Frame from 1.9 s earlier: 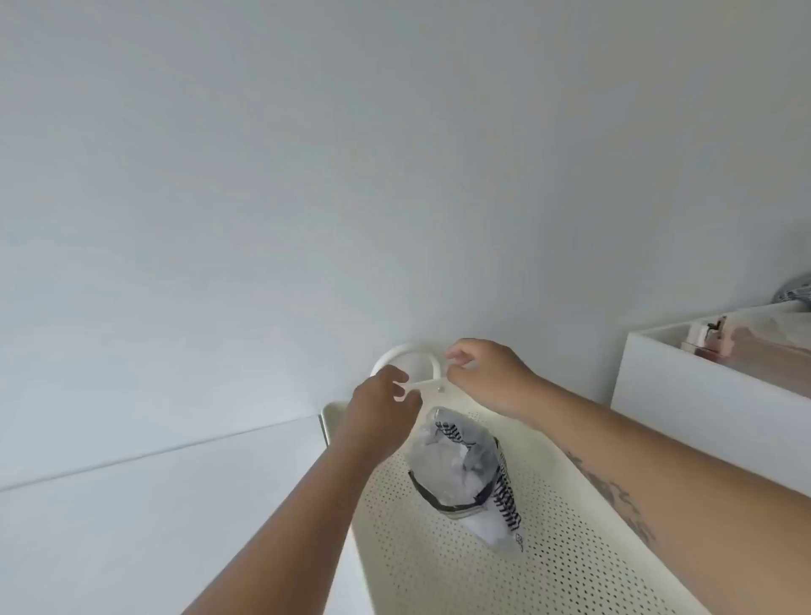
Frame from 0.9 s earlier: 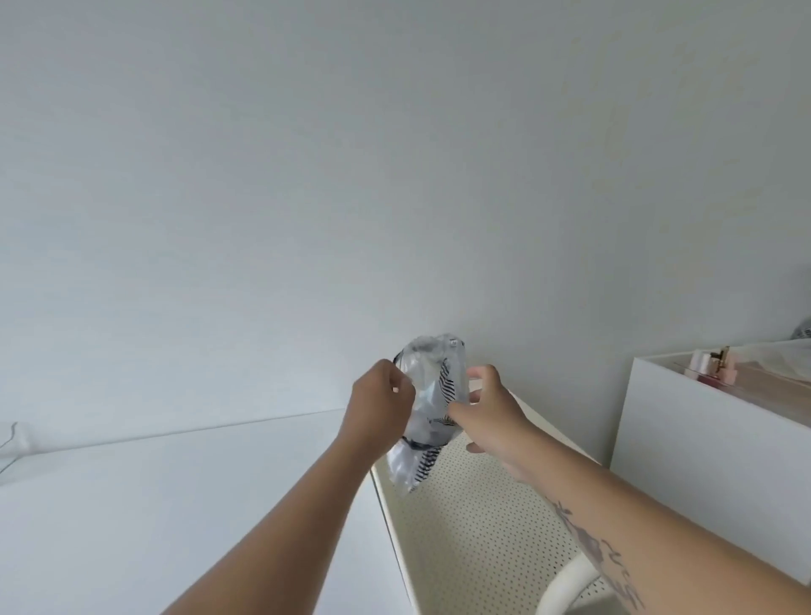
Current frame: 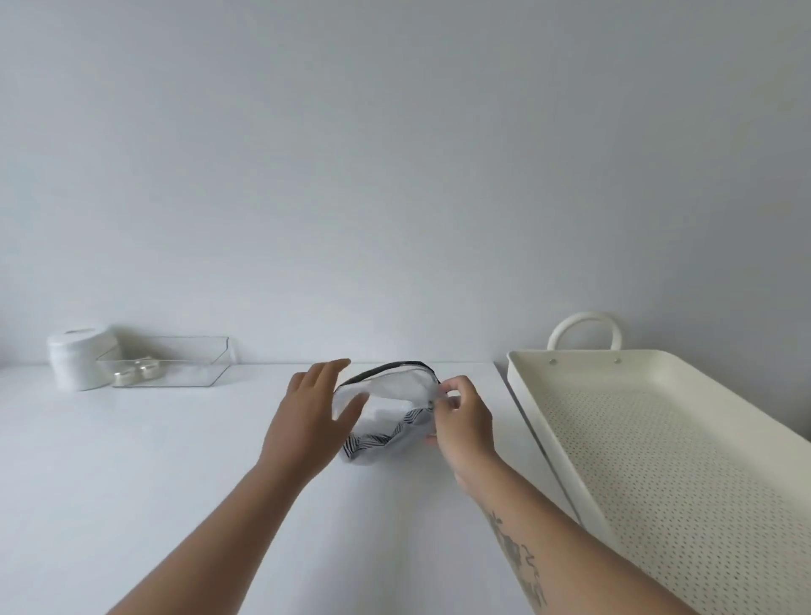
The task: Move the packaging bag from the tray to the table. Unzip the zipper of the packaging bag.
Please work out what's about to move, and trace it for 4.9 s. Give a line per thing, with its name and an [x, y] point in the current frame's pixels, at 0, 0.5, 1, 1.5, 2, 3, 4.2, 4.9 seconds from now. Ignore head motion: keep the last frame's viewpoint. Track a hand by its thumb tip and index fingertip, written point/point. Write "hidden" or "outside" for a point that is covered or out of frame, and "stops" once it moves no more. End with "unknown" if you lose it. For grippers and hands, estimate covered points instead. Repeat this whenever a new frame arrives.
clear plastic zip bag with black seal: [388, 410] [375, 424] [371, 426] [365, 433] [361, 429] [361, 432] [369, 417] [355, 424]
left hand: [361, 393]/[347, 360] [318, 420]/[317, 405] [321, 431]/[327, 416] [321, 431]/[314, 433] [291, 436]/[289, 436] [312, 417]/[311, 407] [298, 423]/[299, 413] [333, 430]/[317, 397]
right hand: [448, 404]/[435, 396] [426, 434]/[429, 429] [423, 409]/[421, 399] [414, 435]/[409, 418] [421, 425]/[424, 428] [404, 433]/[403, 414] [419, 422]/[425, 403] [386, 434]/[389, 401]

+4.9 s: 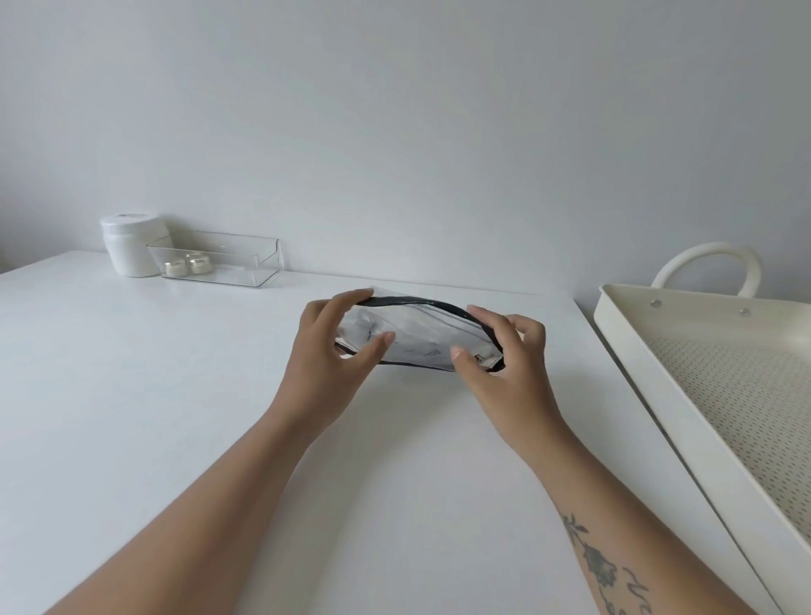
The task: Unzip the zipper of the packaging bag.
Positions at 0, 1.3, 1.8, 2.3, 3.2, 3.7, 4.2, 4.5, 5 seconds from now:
clear plastic zip bag with black seal: [419, 332] [416, 330] [418, 331] [411, 329] [399, 332] [409, 336] [396, 336] [393, 335] [420, 330]
left hand: [393, 335]/[377, 294] [369, 342]/[367, 312] [357, 334]/[367, 321] [404, 373]/[401, 321] [374, 340]/[399, 337] [418, 356]/[416, 324] [419, 334]/[416, 351] [409, 337]/[413, 347] [390, 359]/[389, 350]
right hand: [454, 350]/[462, 312] [484, 352]/[483, 331] [508, 363]/[466, 349] [478, 359]/[458, 340] [447, 367]/[443, 352] [463, 359]/[472, 376] [459, 360]/[466, 373] [455, 359]/[462, 337] [515, 329]/[508, 335]

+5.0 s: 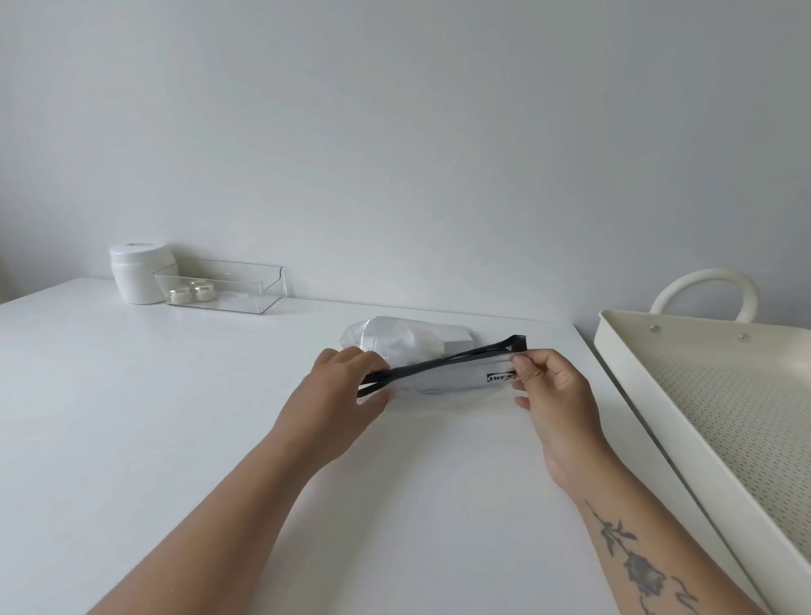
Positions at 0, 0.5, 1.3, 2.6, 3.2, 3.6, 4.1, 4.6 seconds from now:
clear plastic zip bag with black seal: [422, 358] [429, 361] [441, 368] [455, 377] [415, 359] [394, 359] [384, 360] [380, 361]
left hand: [393, 387]/[391, 377] [402, 391]/[414, 389] [401, 380]/[397, 390] [422, 371]/[420, 383] [357, 336]/[350, 326] [420, 384]/[421, 369] [403, 370]/[401, 374] [424, 395]/[426, 394]
right hand: [516, 356]/[509, 362] [448, 383]/[440, 359] [458, 366]/[456, 378] [445, 365]/[439, 373] [496, 373]/[490, 387] [447, 385]/[443, 387] [469, 369]/[466, 372] [433, 396]/[430, 398]

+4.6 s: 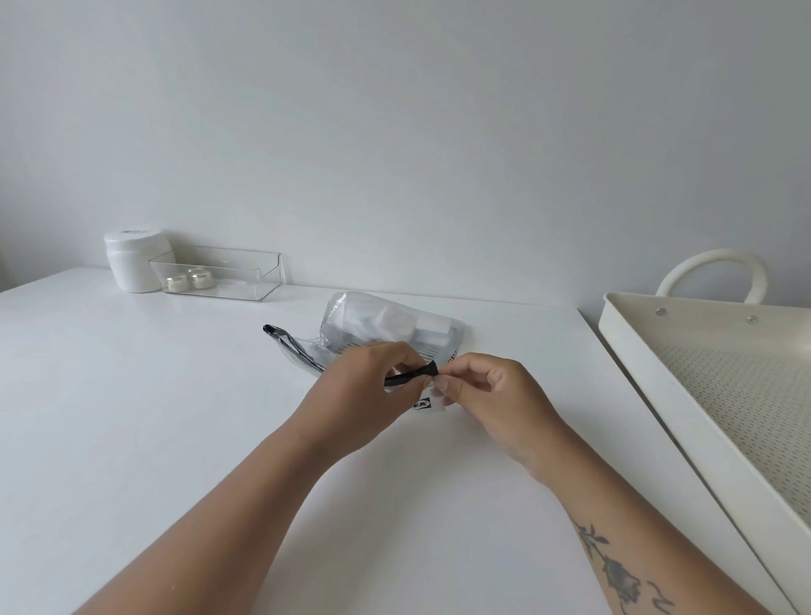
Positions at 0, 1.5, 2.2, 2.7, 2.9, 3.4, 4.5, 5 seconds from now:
clear plastic zip bag with black seal: [380, 344] [383, 345] [383, 345] [386, 345] [384, 345] [390, 345] [402, 347] [405, 347]
left hand: [426, 378]/[428, 377] [424, 398]/[422, 402] [417, 397]/[410, 400] [415, 389]/[412, 391] [418, 388]/[414, 389] [404, 380]/[400, 384] [421, 378]/[418, 375] [409, 372]/[407, 373]
right hand: [434, 380]/[431, 381] [424, 400]/[437, 410] [431, 388]/[429, 399] [434, 383]/[437, 387] [433, 383]/[435, 388] [455, 371]/[461, 380] [438, 376]/[440, 378] [460, 367]/[464, 374]

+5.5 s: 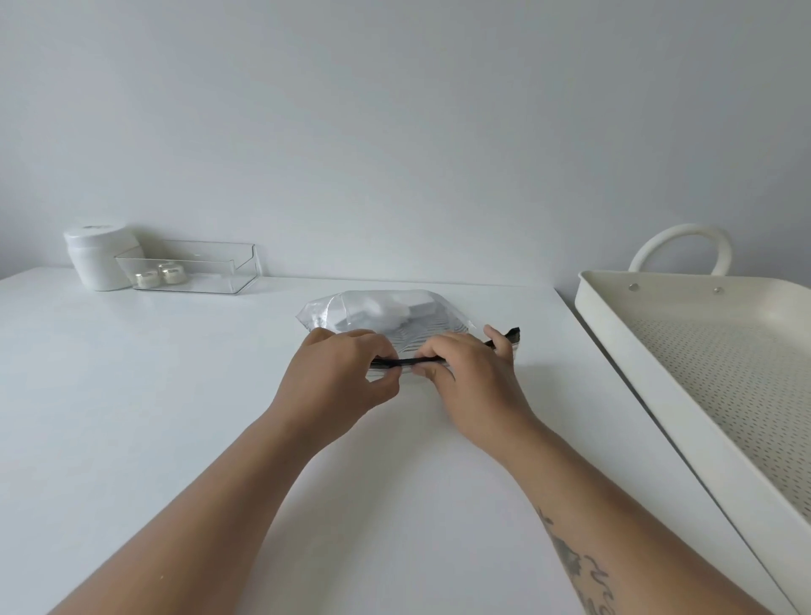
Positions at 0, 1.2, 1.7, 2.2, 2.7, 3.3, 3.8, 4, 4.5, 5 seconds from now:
clear plastic zip bag with black seal: [395, 334] [403, 332] [404, 330] [409, 328] [407, 327] [374, 330] [368, 330] [369, 333] stops
left hand: [397, 364]/[395, 362] [392, 362]/[388, 355] [385, 356]/[381, 351] [380, 344]/[379, 347] [362, 323]/[359, 321] [383, 344]/[385, 351] [382, 339]/[373, 344] [387, 343]/[380, 358] [413, 355]/[404, 365] [414, 354]/[409, 365]
right hand: [417, 354]/[419, 361] [427, 350]/[426, 355] [441, 348]/[440, 356] [450, 343]/[455, 363] [462, 346]/[464, 362] [418, 360]/[418, 362] [449, 336]/[448, 346] [444, 329]/[434, 343] [430, 339]/[420, 364] [426, 342]/[414, 365]

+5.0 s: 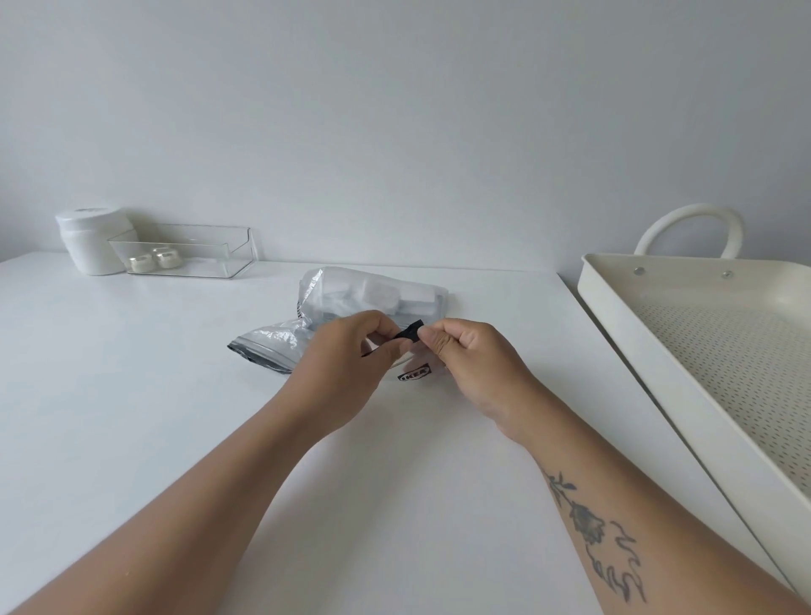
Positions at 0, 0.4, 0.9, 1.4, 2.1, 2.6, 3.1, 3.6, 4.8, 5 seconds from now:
clear plastic zip bag with black seal: [359, 321] [360, 319] [360, 319] [362, 315] [383, 312] [381, 313] [387, 312] [391, 312] [412, 307] [413, 307]
left hand: [408, 337]/[403, 348] [407, 341]/[400, 355] [403, 341]/[393, 357] [400, 339]/[395, 345] [377, 335]/[374, 341] [385, 337]/[380, 340] [378, 334]/[375, 334] [393, 335]/[390, 336] [390, 329]/[387, 328] [391, 329]/[390, 327]
right hand: [421, 325]/[409, 349] [416, 337]/[410, 350] [422, 331]/[418, 341] [426, 324]/[428, 339] [458, 307]/[464, 289] [440, 329]/[441, 315] [466, 321]/[464, 318] [439, 330]/[439, 334] [465, 317]/[453, 314] [437, 334]/[429, 333]

